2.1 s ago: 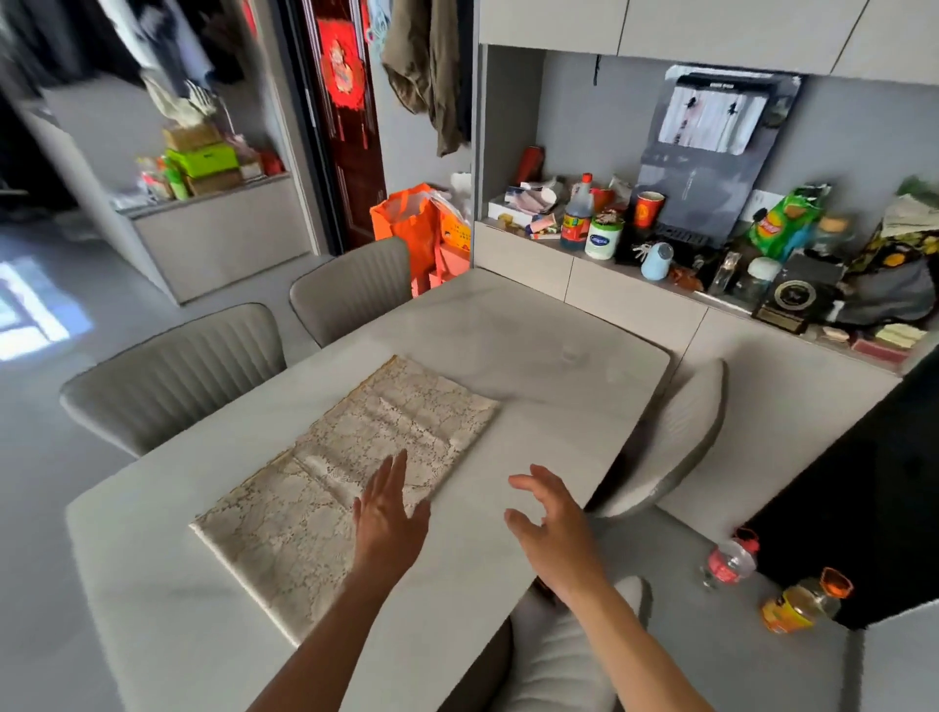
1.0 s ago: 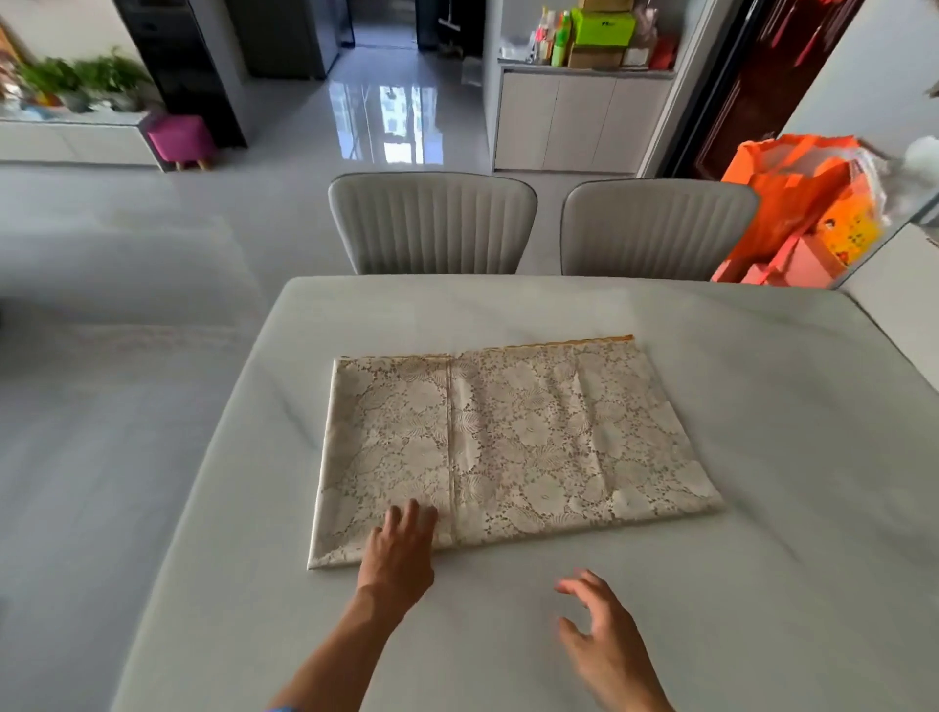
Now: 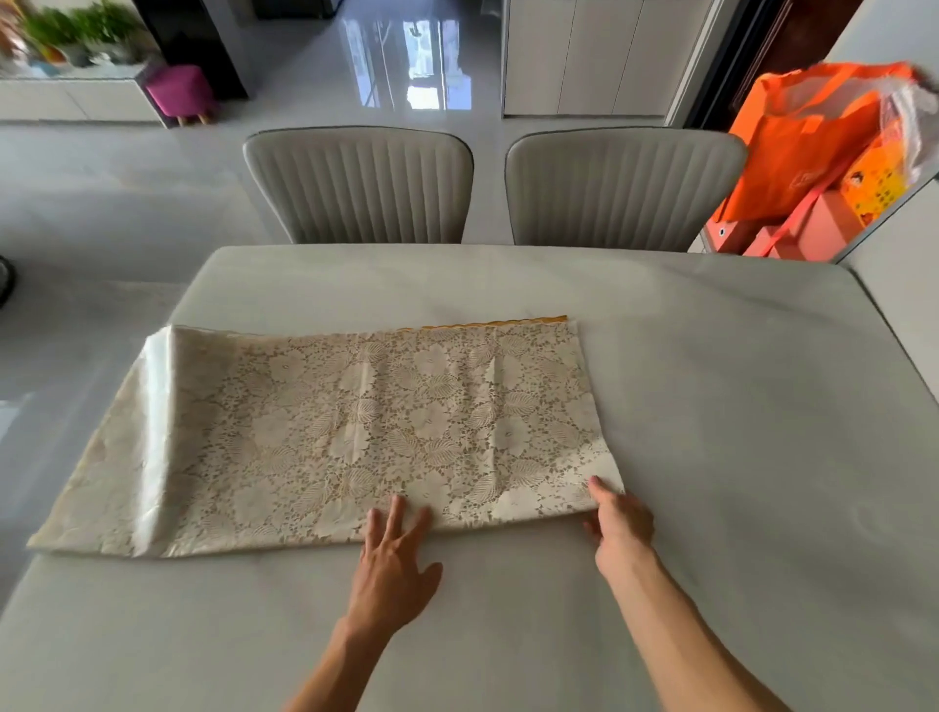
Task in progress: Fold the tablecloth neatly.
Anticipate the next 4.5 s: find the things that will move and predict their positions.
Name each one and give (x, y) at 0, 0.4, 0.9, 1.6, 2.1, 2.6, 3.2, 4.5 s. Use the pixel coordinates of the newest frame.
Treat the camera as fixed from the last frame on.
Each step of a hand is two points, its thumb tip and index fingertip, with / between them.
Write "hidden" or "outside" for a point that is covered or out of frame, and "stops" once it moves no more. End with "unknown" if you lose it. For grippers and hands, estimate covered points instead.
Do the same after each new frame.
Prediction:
cream lace tablecloth: (359, 437) (477, 446) (477, 447) (477, 450) (476, 452) (532, 447) (487, 442) (515, 468)
left hand: (439, 560)/(428, 502) (550, 586)/(550, 539) (594, 616)/(594, 575) (610, 519)/(598, 484) (598, 499)/(586, 474) (464, 520)/(448, 484) (255, 447)/(250, 459) (358, 553)/(354, 507)
right hand: (589, 479)/(593, 488) (750, 567)/(753, 555) (747, 475)/(745, 448) (731, 418)/(753, 423) (750, 393)/(754, 400) (518, 563)/(505, 520) (381, 566)/(380, 523) (449, 524)/(440, 504)

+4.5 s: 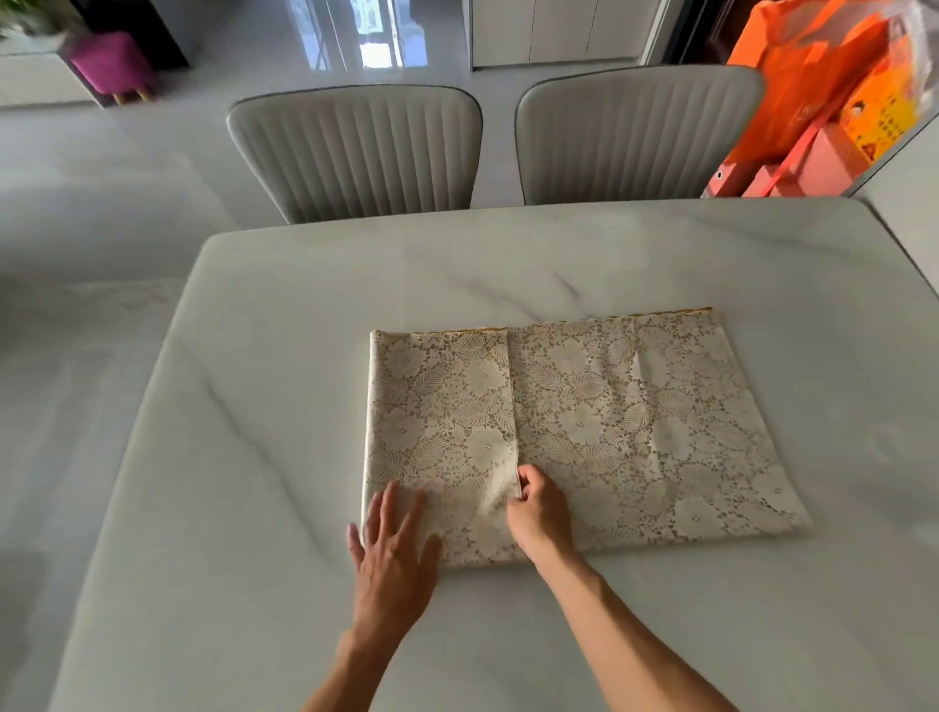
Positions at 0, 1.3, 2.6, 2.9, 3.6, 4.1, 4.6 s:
cream lace tablecloth: (565, 433) (571, 399) (583, 464) (566, 452) (568, 454) (583, 477) (580, 476)
left hand: (433, 535)/(419, 490) (457, 524)/(429, 508) (440, 417)/(442, 445) (456, 458)/(449, 459) (450, 523)/(452, 550) (451, 570)/(454, 591) (487, 652)/(506, 594)
right hand: (517, 495)/(504, 477) (681, 560)/(689, 568) (738, 475)/(723, 457) (666, 480)/(677, 470) (676, 508)/(673, 504) (705, 569)/(720, 581) (683, 634)/(658, 564)

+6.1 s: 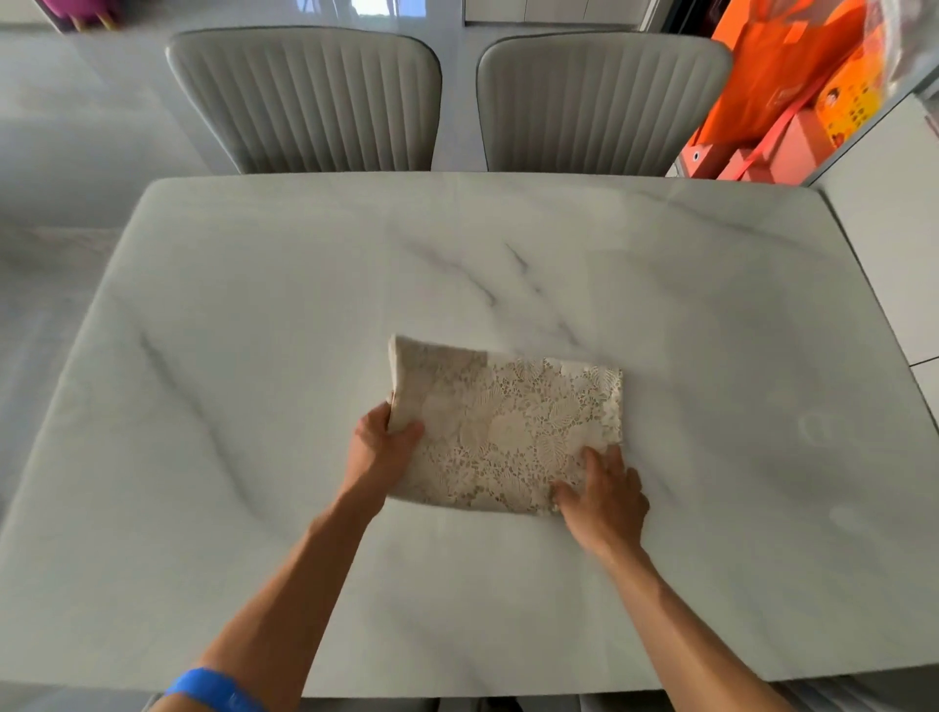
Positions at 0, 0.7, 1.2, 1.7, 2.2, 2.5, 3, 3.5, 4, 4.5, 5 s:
cream lace tablecloth: (506, 429) (491, 453) (495, 453) (506, 450) (507, 451) (508, 457) (507, 480) (512, 450) (510, 435) stops
left hand: (420, 426)/(416, 423) (458, 559)/(469, 511) (450, 538)/(436, 475) (467, 537)/(473, 498) (479, 461)/(473, 417) (444, 548)/(458, 524) (447, 593)/(453, 541) (460, 502)/(437, 522) (448, 440)/(440, 461) (448, 448)/(446, 434) (458, 515)/(469, 444)
right hand: (557, 481)/(580, 453) (549, 501)/(559, 483) (490, 497)/(495, 512) (551, 493)/(564, 471) (517, 517)/(536, 468) (557, 556)/(563, 543) (587, 591)/(560, 545) (558, 518)/(577, 542) (562, 453)/(578, 491) (505, 491)/(505, 440) (539, 515)/(526, 472)

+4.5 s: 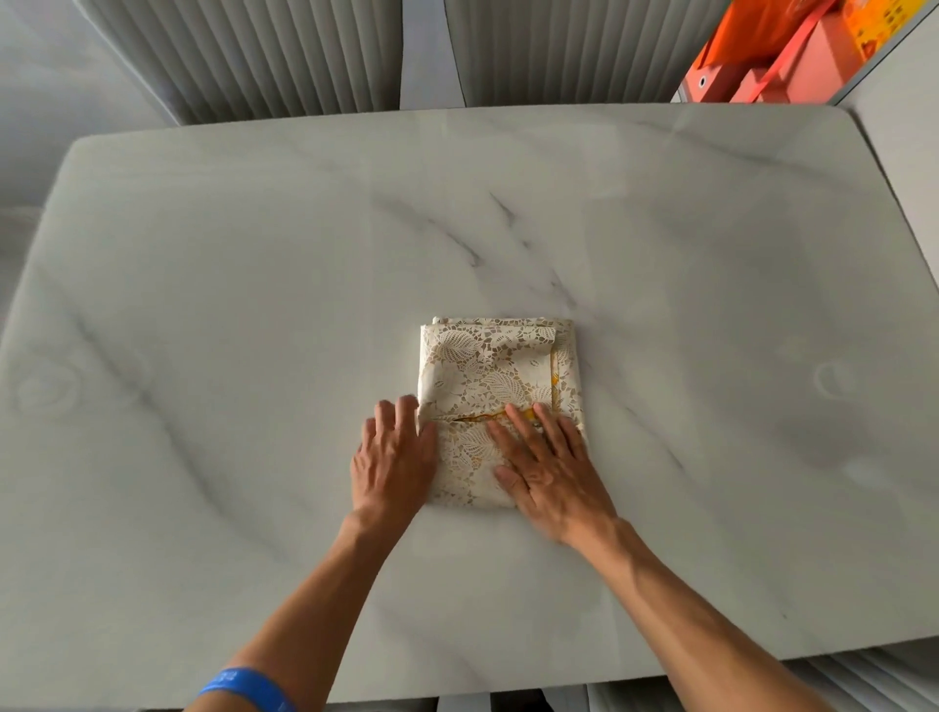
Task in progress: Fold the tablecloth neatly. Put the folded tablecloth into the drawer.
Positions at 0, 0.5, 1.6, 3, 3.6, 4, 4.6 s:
cream lace tablecloth: (499, 410) (498, 412) (503, 440) outside outside outside outside
left hand: (429, 431)/(427, 417) (444, 505)/(454, 426) (424, 418)/(416, 448) outside/(252, 607) unknown
right hand: (495, 476)/(493, 419) (535, 499)/(519, 452) (560, 431)/(580, 414) (224, 709)/(232, 544) outside outside outside

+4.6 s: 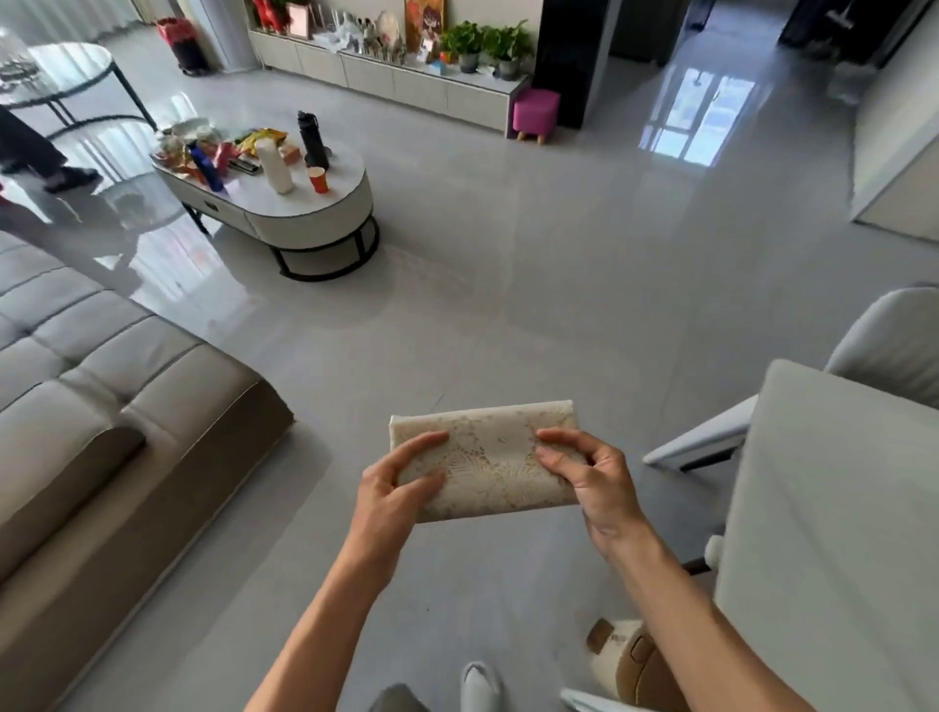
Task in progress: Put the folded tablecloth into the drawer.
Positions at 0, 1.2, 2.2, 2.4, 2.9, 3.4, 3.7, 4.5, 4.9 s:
cream lace tablecloth: (484, 460) (475, 59) outside outside outside (444, 77) (448, 122) (446, 138) (446, 138)
left hand: (446, 465)/(451, 429) (448, 72)/(453, 50) outside outside outside (429, 83)/(438, 75) (437, 124)/(445, 119) (444, 112)/(445, 109) (437, 111)/(441, 107)
right hand: (535, 447)/(537, 430) (490, 61)/(497, 49) outside outside outside (452, 85)/(457, 78) (455, 129)/(460, 123) (480, 118)/(479, 126) (495, 119)/(488, 126)

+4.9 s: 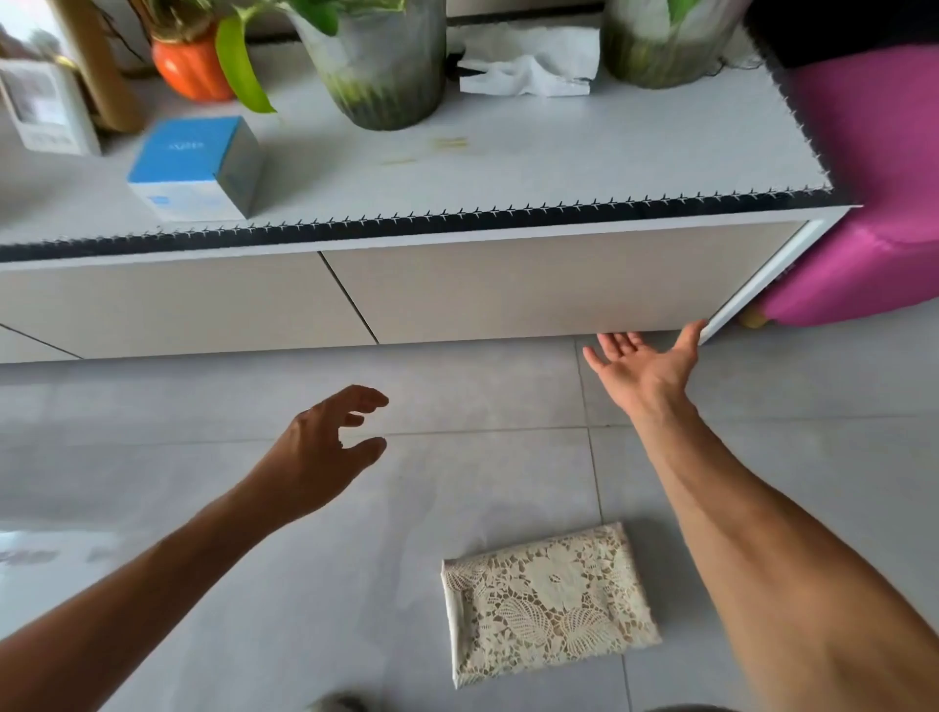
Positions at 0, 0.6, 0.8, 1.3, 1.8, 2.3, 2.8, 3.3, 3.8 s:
cream lace tablecloth: (547, 602) (547, 602) (547, 610) (563, 638) (707, 356) (561, 398) (530, 380) (541, 382) (541, 382)
beige cabinet drawer: (546, 285) (561, 340) (563, 359) (563, 359) (570, 456) (563, 512) (563, 512) (563, 512) (585, 465)
left hand: (380, 443)/(387, 406) (443, 443)/(458, 410) (456, 526)/(470, 486) (464, 367)/(452, 310) (457, 395)/(446, 419) (470, 406)/(490, 373) (451, 400)/(451, 353) (484, 393)/(468, 321) (444, 529)/(511, 489)
right hand: (697, 313)/(617, 321) (644, 387)/(620, 409) (579, 567)/(621, 521) (596, 587)/(625, 561) (809, 290)/(768, 243) (622, 329)/(613, 333) (598, 382)/(603, 344) (607, 363)/(613, 298) (656, 535)/(585, 499)

